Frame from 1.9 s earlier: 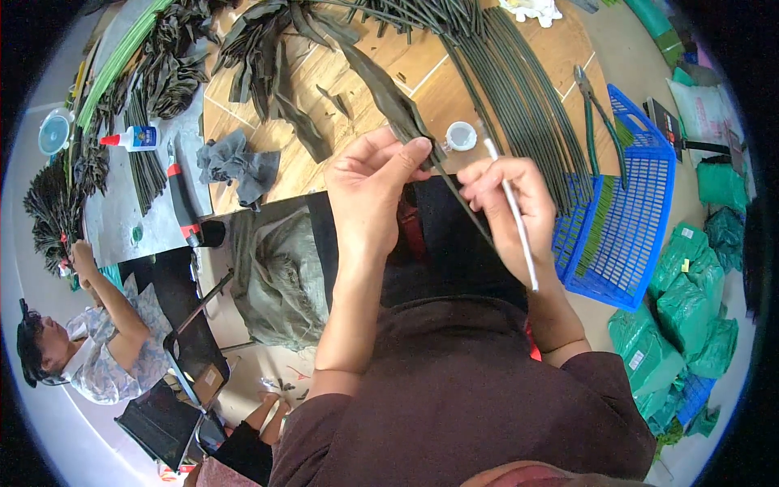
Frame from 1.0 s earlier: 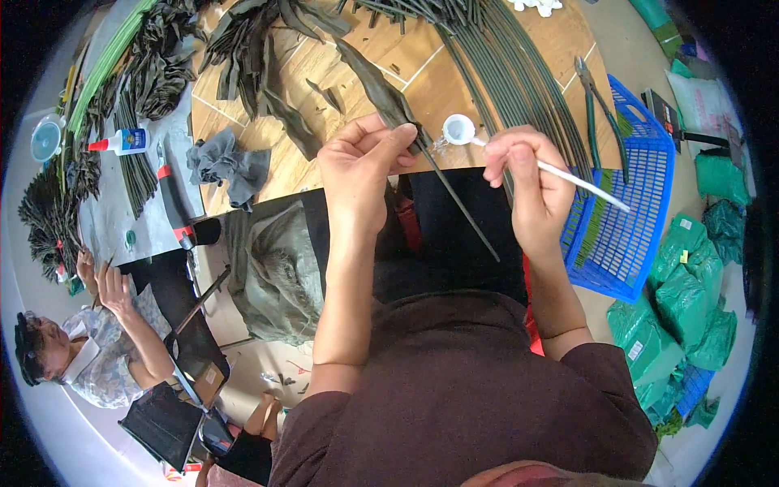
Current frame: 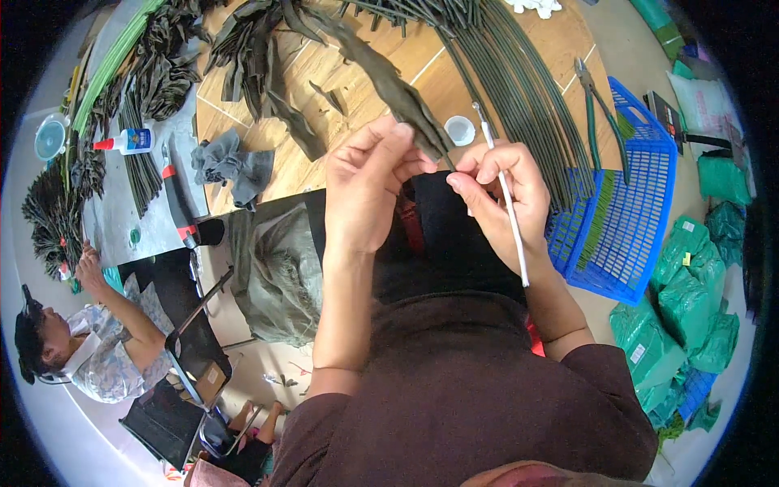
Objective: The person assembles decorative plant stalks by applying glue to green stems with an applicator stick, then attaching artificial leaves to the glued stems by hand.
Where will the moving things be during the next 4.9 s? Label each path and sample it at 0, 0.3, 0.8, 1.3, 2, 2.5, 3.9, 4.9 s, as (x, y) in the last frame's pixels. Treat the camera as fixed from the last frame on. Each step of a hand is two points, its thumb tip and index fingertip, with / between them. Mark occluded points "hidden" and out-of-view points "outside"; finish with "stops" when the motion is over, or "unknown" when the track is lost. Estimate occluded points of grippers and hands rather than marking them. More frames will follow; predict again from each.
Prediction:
white glue applicator stick: (505, 195) (510, 195) (489, 200) (492, 219) (506, 219) (511, 249) hidden (533, 237)
dark green stem with attached leaves: (432, 144) (439, 142) (433, 139) (418, 140) (429, 140) (433, 137) hidden (405, 135)
left hand: (414, 141)/(408, 123) (430, 156)/(427, 129) (433, 146)/(427, 129) (413, 136)/(413, 139) (415, 139)/(415, 133) (415, 141)/(403, 139) (512, 179)/(535, 156) (405, 121)/(412, 119)
right hand: (451, 184)/(480, 175) (459, 183)/(486, 178) (450, 182)/(470, 184) (484, 209)/(476, 211) (456, 205)/(485, 205) (495, 200)/(504, 209) (546, 191)/(515, 193) (492, 212)/(520, 207)

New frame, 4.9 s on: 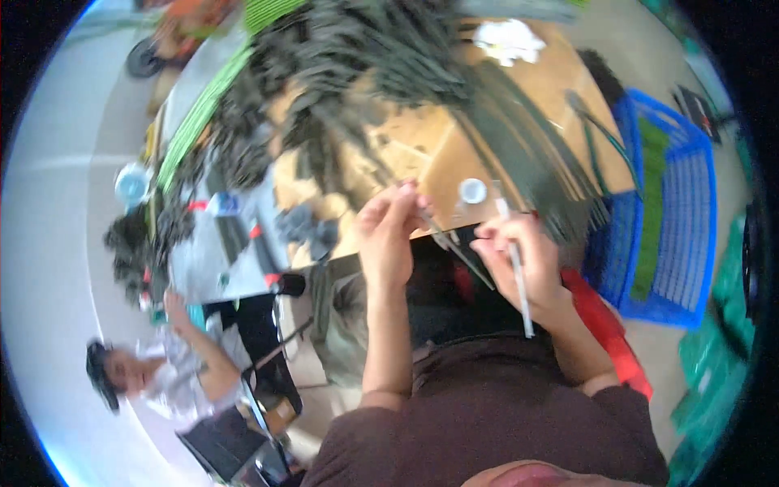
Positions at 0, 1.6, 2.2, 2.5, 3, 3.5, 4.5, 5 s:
white glue applicator stick: (516, 262) (553, 182) (587, 210) (596, 225) (473, 225) (444, 220) (428, 214) (445, 209)
thin dark green stem: hidden hidden hidden hidden (390, 163) (362, 160) (366, 146) (378, 141)
dark olive artificial leaf: (334, 206) (334, 206) (364, 180) (363, 180) (375, 175) (374, 174) (369, 195) (369, 195)
dark olive artificial leaf: hidden hidden hidden hidden hidden hidden (345, 214) (316, 212)
left hand: (404, 188)/(412, 184) (346, 218)/(343, 217) (373, 202)/(369, 203) (373, 205)/(369, 202) (379, 200)/(378, 199) (381, 192)/(383, 194) (339, 221)/(347, 221) (349, 215)/(348, 209)
right hand: (478, 247)/(498, 239) (544, 163)/(546, 153) (567, 175)/(576, 174) (568, 188)/(579, 189) (446, 200)/(446, 195) (409, 198)/(414, 191) (396, 199)/(397, 189) (410, 198)/(413, 187)

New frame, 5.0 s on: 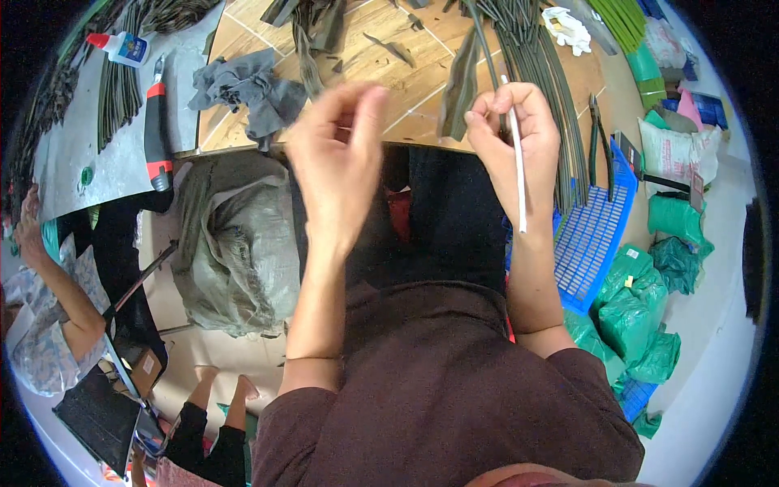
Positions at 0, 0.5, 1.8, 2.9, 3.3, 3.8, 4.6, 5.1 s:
white glue applicator stick: (517, 149) (506, 212) (515, 231) (553, 186) (580, 210) (520, 211) (512, 214) (552, 222)
thin dark green stem: (483, 43) (423, 62) (450, 146) (478, 180) stops
dark olive artificial leaf: (459, 85) (394, 54) (399, 79) (450, 104) (450, 107) (459, 118) (463, 104) (452, 99)
left hand: (376, 97)/(370, 90) (400, 72)/(403, 83) (405, 91)/(404, 86) (456, 116)/(452, 112) (455, 114)/(453, 110) (450, 130)/(457, 117) (479, 152)/(472, 117) (453, 126)/(455, 117)
right hand: (470, 117)/(491, 108) (489, 177)/(487, 171) (506, 196)/(504, 186) (534, 173)/(510, 167) (563, 190)/(535, 178) (480, 193)/(502, 190) (480, 191)/(502, 196) (546, 200)/(518, 199)

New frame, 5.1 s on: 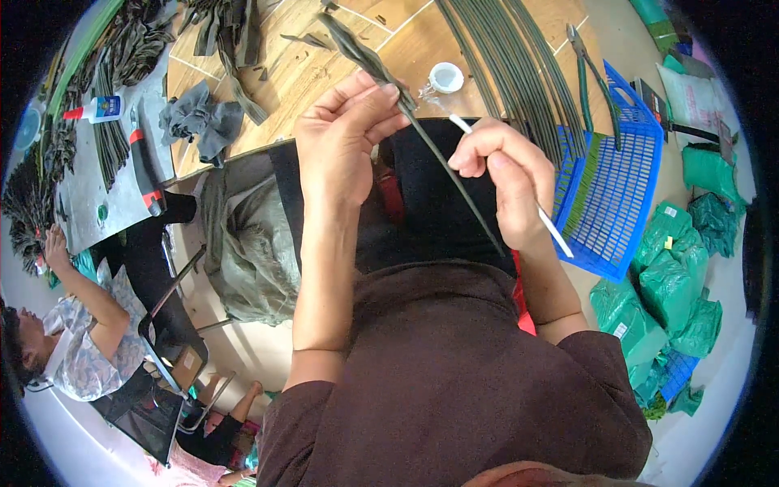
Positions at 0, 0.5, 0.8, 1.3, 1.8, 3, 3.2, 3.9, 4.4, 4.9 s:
white glue applicator stick: (511, 174) (518, 183) (497, 174) (488, 173) (476, 173) (459, 174) (462, 171) (468, 169) (534, 136) (499, 107)
thin dark green stem: (426, 138) (422, 134) (429, 131) (417, 130) (416, 132) (399, 132) (403, 131) (409, 131) (390, 124) (392, 118)
dark olive artificial leaf: (369, 63) (368, 62) (376, 55) (356, 54) (353, 50) (307, 48) (311, 48) (330, 51) (329, 58) (338, 58)
dark olive artificial leaf: (243, 94) (243, 94) (243, 94) (243, 94) (243, 94) (341, 52) (348, 52) (358, 76) stops
left hand: (378, 91)/(380, 81) (383, 91)/(382, 84) (379, 92)/(382, 80) (381, 98)/(397, 84) (366, 99)/(393, 92) (371, 104)/(358, 83) (376, 105)/(367, 82) (371, 102)/(377, 95) (360, 89)/(357, 88) (361, 85)/(361, 87)
right hand: (495, 148)/(464, 153) (474, 164)/(473, 168) (440, 163)/(471, 158) (433, 163)/(464, 163) (423, 156)/(453, 159) (413, 156)/(434, 160) (415, 157)/(438, 160) (422, 153)/(447, 154) (510, 99)/(483, 81) (460, 81)/(452, 90)

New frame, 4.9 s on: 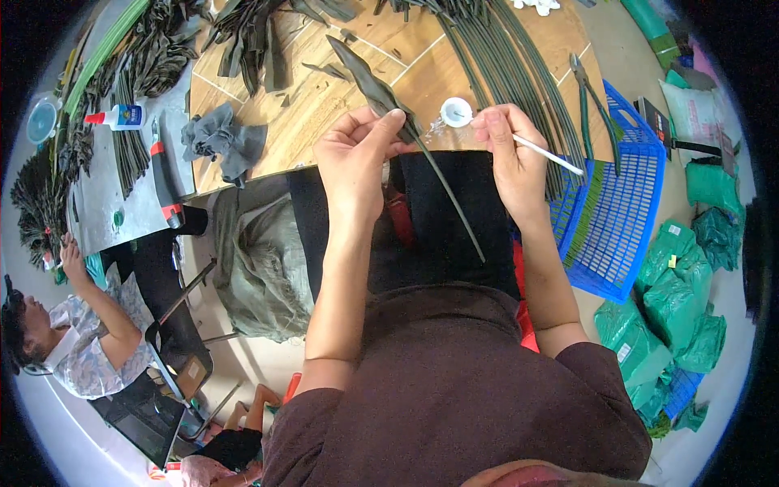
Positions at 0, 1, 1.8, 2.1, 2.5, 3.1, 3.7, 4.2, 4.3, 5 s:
white glue applicator stick: (523, 141) (508, 182) (493, 185) (530, 195) (521, 195) (510, 201) (506, 193) (499, 198) (495, 207) outside
thin dark green stem: (422, 149) (431, 150) (432, 155) (440, 152) (444, 150) (448, 163) (451, 149) (432, 137) (424, 135) hidden
dark olive artificial leaf: (371, 85) (368, 80) (371, 75) (378, 81) (382, 73) (361, 66) (371, 38) (336, 39) (327, 44) hidden
dark olive artificial leaf: (388, 101) (386, 96) (386, 79) (396, 97) (401, 95) (354, 88) (363, 59) (336, 60) (333, 65) hidden
left hand: (393, 114)/(393, 115) (398, 116)/(394, 120) (423, 135)/(411, 107) (416, 130)/(405, 115) (422, 131)/(413, 121) (422, 136)/(409, 124) (437, 129)/(450, 114) (408, 120)/(421, 114) (394, 119)/(411, 114) (349, 91)/(336, 75)
right hand: (489, 115)/(479, 123) (459, 165)/(472, 157) (444, 168)/(459, 154) (509, 173)/(487, 151) (502, 184)/(477, 178) (456, 199)/(489, 183) (459, 183)/(492, 178) (453, 187)/(486, 182) (451, 187)/(478, 183) outside

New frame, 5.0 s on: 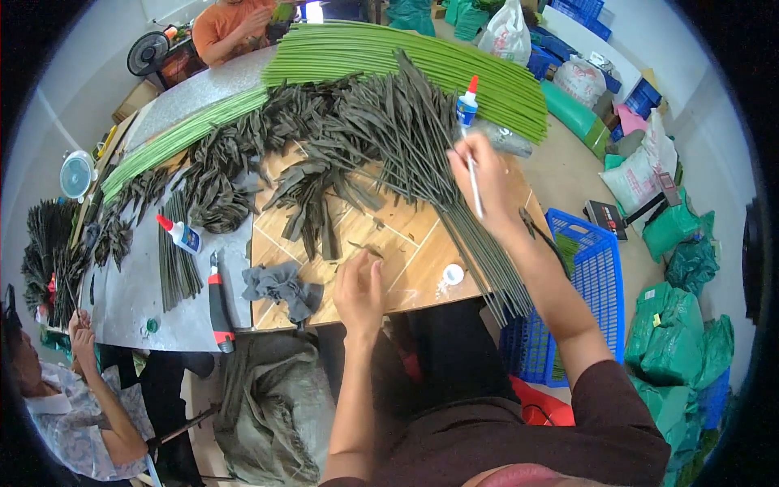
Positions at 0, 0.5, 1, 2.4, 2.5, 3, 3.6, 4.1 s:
white glue applicator stick: (472, 177) (498, 215) (435, 292) (404, 305) (404, 305) (404, 305) hidden hidden
left hand: (374, 267)/(365, 255) (362, 279)/(364, 267) (402, 292)/(403, 288) (436, 250)/(439, 228) (508, 228)/(511, 213) (533, 231)/(518, 231) (538, 237)/(520, 237) (535, 238)/(523, 238)
right hand: (452, 160)/(464, 156) (487, 204)/(490, 193) (447, 282)/(441, 261) (593, 290)/(597, 283) (580, 300)/(582, 294) (484, 335)/(488, 331) (446, 304)/(452, 301) (446, 303)/(447, 305)

